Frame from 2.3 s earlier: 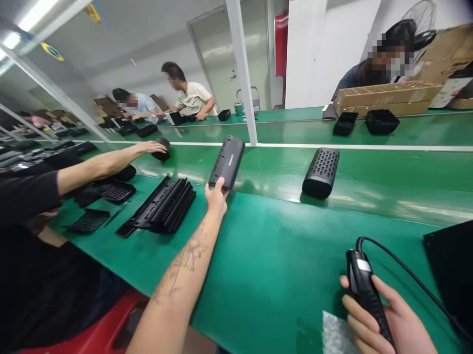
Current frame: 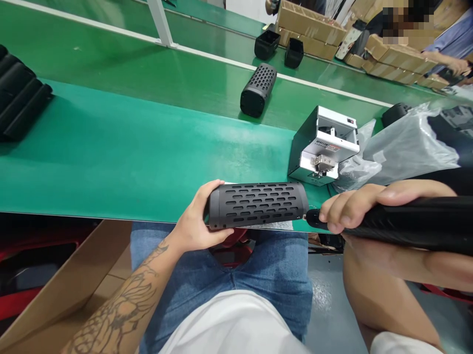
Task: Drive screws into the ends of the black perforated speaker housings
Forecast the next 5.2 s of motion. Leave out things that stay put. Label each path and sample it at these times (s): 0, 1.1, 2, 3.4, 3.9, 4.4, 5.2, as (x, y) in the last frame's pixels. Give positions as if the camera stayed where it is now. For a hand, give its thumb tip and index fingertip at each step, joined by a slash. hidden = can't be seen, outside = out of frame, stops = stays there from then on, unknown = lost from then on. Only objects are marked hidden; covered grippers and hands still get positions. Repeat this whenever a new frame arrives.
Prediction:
black perforated speaker housing: (257, 205) (259, 205) (258, 205) (260, 206) (262, 205) (261, 206) (238, 207)
black electric screwdriver: (399, 221) hidden (376, 239) hidden (398, 143) hidden hidden
left hand: (228, 228)/(220, 182) (230, 229)/(219, 181) (233, 230)/(221, 181) (236, 232)/(223, 185) (236, 231)/(228, 186) (238, 233)/(228, 186) (240, 234)/(229, 189)

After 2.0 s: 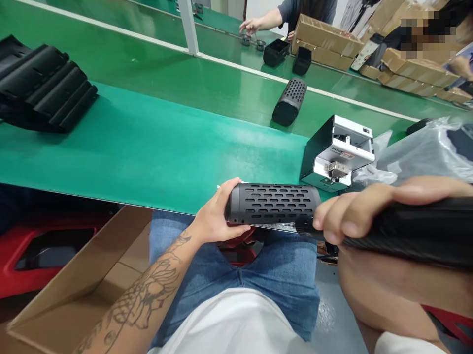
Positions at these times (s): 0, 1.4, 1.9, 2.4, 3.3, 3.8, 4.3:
black perforated speaker housing: (272, 205) (275, 205) (276, 205) (276, 205) (254, 204) (257, 205) (281, 220)
black electric screwdriver: (399, 228) hidden (417, 153) (389, 238) (284, 212) (282, 217) (439, 144)
left hand: (246, 226)/(239, 179) (249, 228)/(242, 182) (250, 228)/(247, 184) (252, 229)/(246, 183) (254, 230)/(247, 187) (257, 230)/(246, 184) (258, 285)/(265, 263)

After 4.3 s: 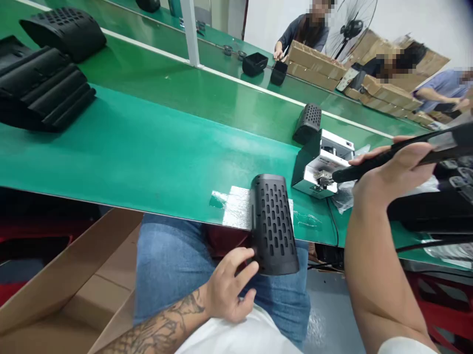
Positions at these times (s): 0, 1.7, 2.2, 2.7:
black perforated speaker housing: (274, 224) (274, 209) (273, 208) (270, 208)
black electric screwdriver: (403, 157) hidden hidden (391, 184)
left hand: (251, 290)/(259, 266) (238, 227)/(233, 181) (225, 205)/(229, 186) (242, 225)/(234, 181)

